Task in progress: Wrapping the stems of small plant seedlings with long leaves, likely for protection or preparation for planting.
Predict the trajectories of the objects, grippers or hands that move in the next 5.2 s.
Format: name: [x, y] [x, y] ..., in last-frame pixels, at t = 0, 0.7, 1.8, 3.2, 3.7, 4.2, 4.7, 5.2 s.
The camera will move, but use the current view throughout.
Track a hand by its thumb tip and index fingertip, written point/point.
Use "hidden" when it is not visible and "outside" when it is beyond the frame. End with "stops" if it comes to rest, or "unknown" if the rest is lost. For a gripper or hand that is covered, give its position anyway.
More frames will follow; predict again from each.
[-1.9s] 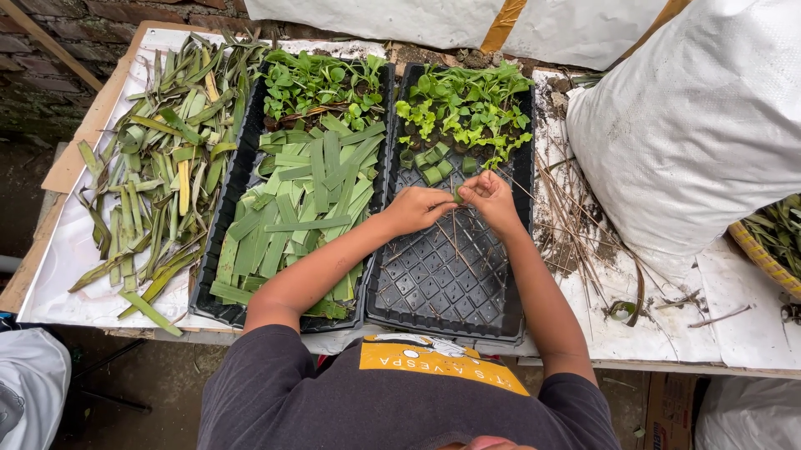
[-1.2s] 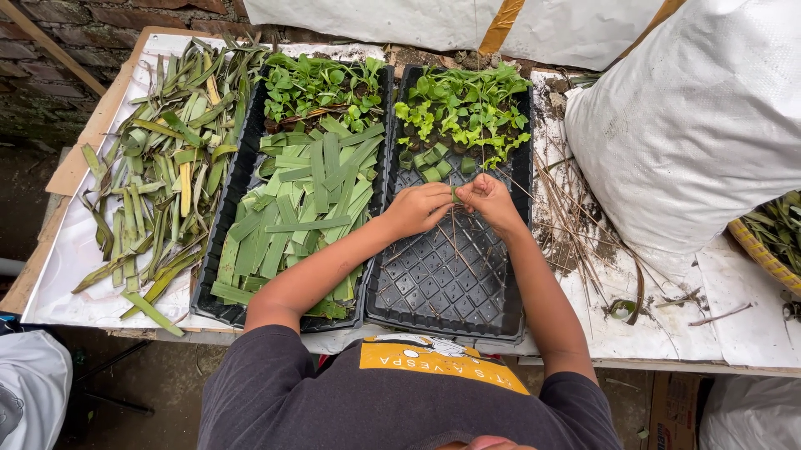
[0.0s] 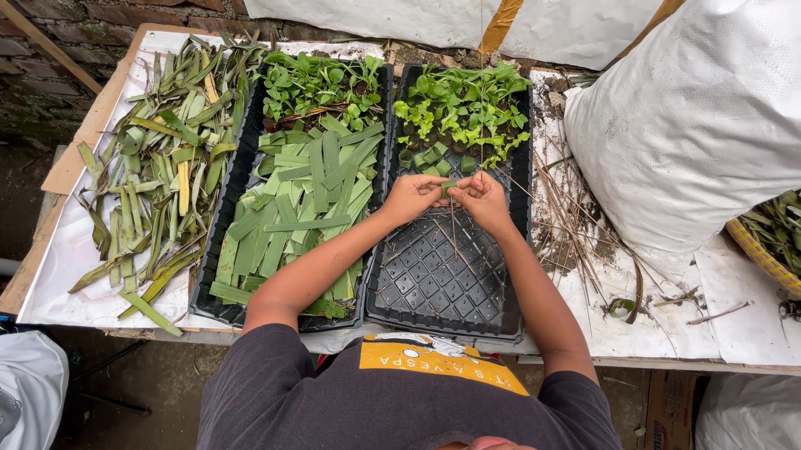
long thin brown stick: [483, 87] hidden hidden [465, 67] [485, 76] [490, 91] hidden hidden

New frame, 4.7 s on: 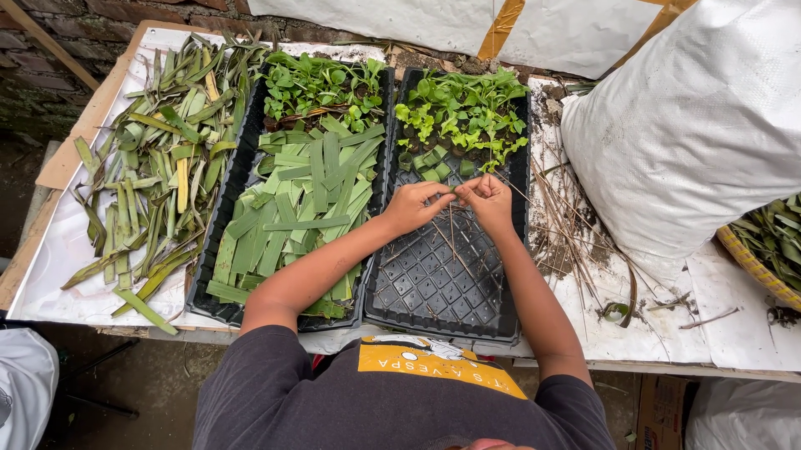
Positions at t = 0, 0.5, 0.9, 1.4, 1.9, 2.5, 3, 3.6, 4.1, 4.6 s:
green leaf strip: [453, 190] [458, 191] [456, 182] [441, 188] [437, 192] [436, 192] [449, 184] [446, 184] [440, 178] [445, 189]
long thin brown stick: hidden hidden hidden [413, 86] [400, 165] [389, 117] hidden hidden hidden [467, 111]
left hand: [452, 194]/[454, 193] [451, 195]/[451, 197] [438, 175]/[441, 168] [439, 187]/[447, 186] [445, 191]/[446, 189] [442, 196]/[446, 190] [437, 181]/[439, 175] [439, 186]/[440, 181] [435, 175]/[436, 176] [442, 185]/[442, 186]
right hand: [457, 185]/[486, 197] [463, 182]/[491, 194] [458, 184]/[488, 202] [440, 193]/[469, 212] [441, 197]/[465, 214] [440, 195]/[460, 209] [457, 179]/[479, 199] [449, 187]/[478, 195] [489, 172]/[480, 194] [458, 180]/[461, 202]

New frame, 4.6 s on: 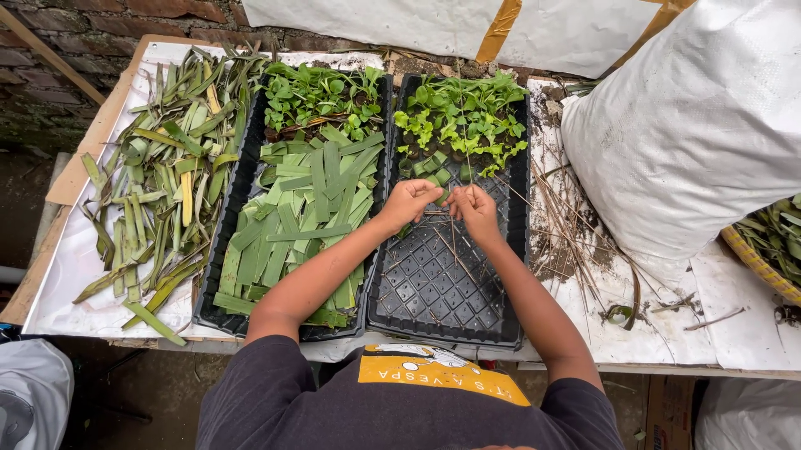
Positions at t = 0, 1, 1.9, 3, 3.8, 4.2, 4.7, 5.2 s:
long thin brown stick: [463, 119] [510, 171] [579, 245] [578, 227] [587, 204] [590, 199] stops
right hand: [456, 187]/[460, 209] [462, 186]/[449, 189] [447, 196]/[453, 195] [443, 202]/[450, 203] [452, 191]/[461, 191] stops

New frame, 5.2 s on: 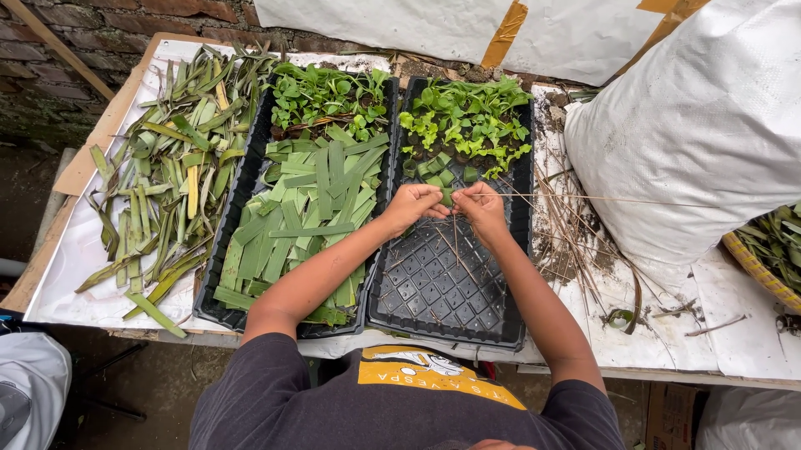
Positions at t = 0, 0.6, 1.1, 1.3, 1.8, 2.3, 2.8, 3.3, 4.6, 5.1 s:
green leaf strip: [447, 196] [447, 197] [445, 196] [445, 196] [448, 194] [438, 189] [464, 185] [452, 172] [452, 195] [447, 197]
long thin brown stick: [591, 198] [592, 198] [590, 197] [590, 197] [590, 199] [584, 222] hidden hidden hidden hidden
left hand: [442, 196]/[447, 192] [442, 195]/[446, 191] [441, 195]/[443, 191] [440, 193]/[444, 190] [445, 196]/[448, 191] [435, 185]/[439, 186] [446, 204]/[441, 178] stops
right hand: [455, 194]/[464, 192] [455, 193]/[462, 193] [453, 193]/[461, 193] [454, 192]/[462, 192] [456, 192]/[465, 191] [477, 190]/[472, 183] [469, 184]/[464, 198] [456, 202]/[455, 182] [458, 194]/[455, 203] [454, 195]/[457, 194]

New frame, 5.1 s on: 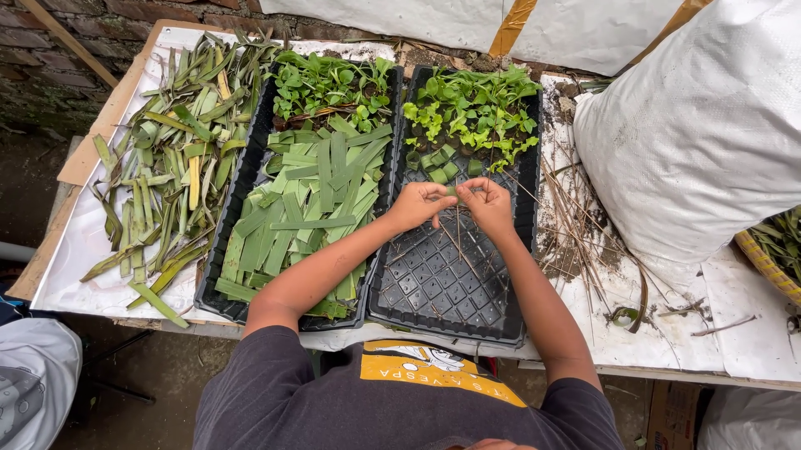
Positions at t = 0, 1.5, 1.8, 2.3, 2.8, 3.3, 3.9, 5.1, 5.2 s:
long thin brown stick: hidden [594, 234] [608, 229] [615, 219] [616, 207] [613, 183] [603, 185] stops
left hand: [453, 200]/[454, 195] [442, 184]/[446, 182] [442, 186]/[447, 184] [443, 189]/[448, 189] [441, 191]/[449, 190] [440, 188]/[448, 181] [441, 186]/[452, 180] stops

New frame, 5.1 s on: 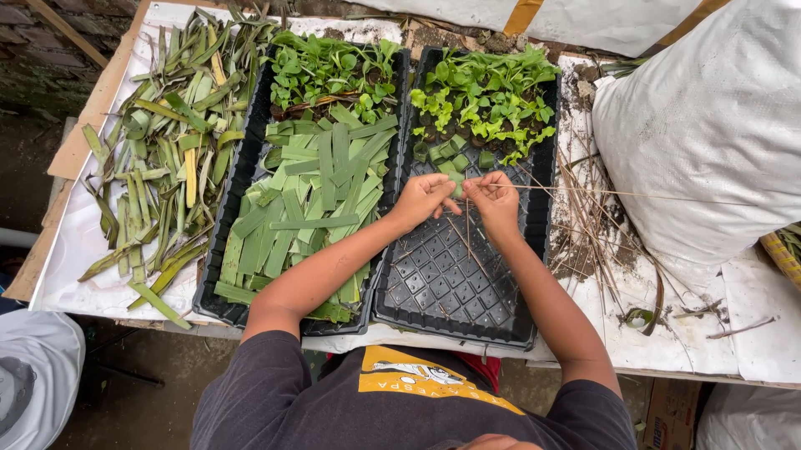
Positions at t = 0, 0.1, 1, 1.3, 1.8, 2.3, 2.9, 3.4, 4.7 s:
green leaf strip: [457, 186] [455, 188] [451, 180] [453, 186] [454, 184] [456, 181] [455, 167] [456, 167] [479, 178]
left hand: [457, 184]/[464, 179] [455, 183]/[460, 181] [447, 184]/[457, 181] [448, 188]/[459, 181] [447, 186]/[457, 178] [452, 192]/[460, 183] [447, 185]/[454, 168] [441, 178]/[451, 168] [467, 181]/[472, 152]
right hand: [466, 181]/[483, 183] [464, 184]/[482, 184] [484, 179]/[493, 188] [466, 188]/[490, 194] [464, 185]/[491, 192] [458, 188]/[489, 188] [477, 184]/[501, 185] [497, 177]/[514, 190] [479, 178]/[501, 187]

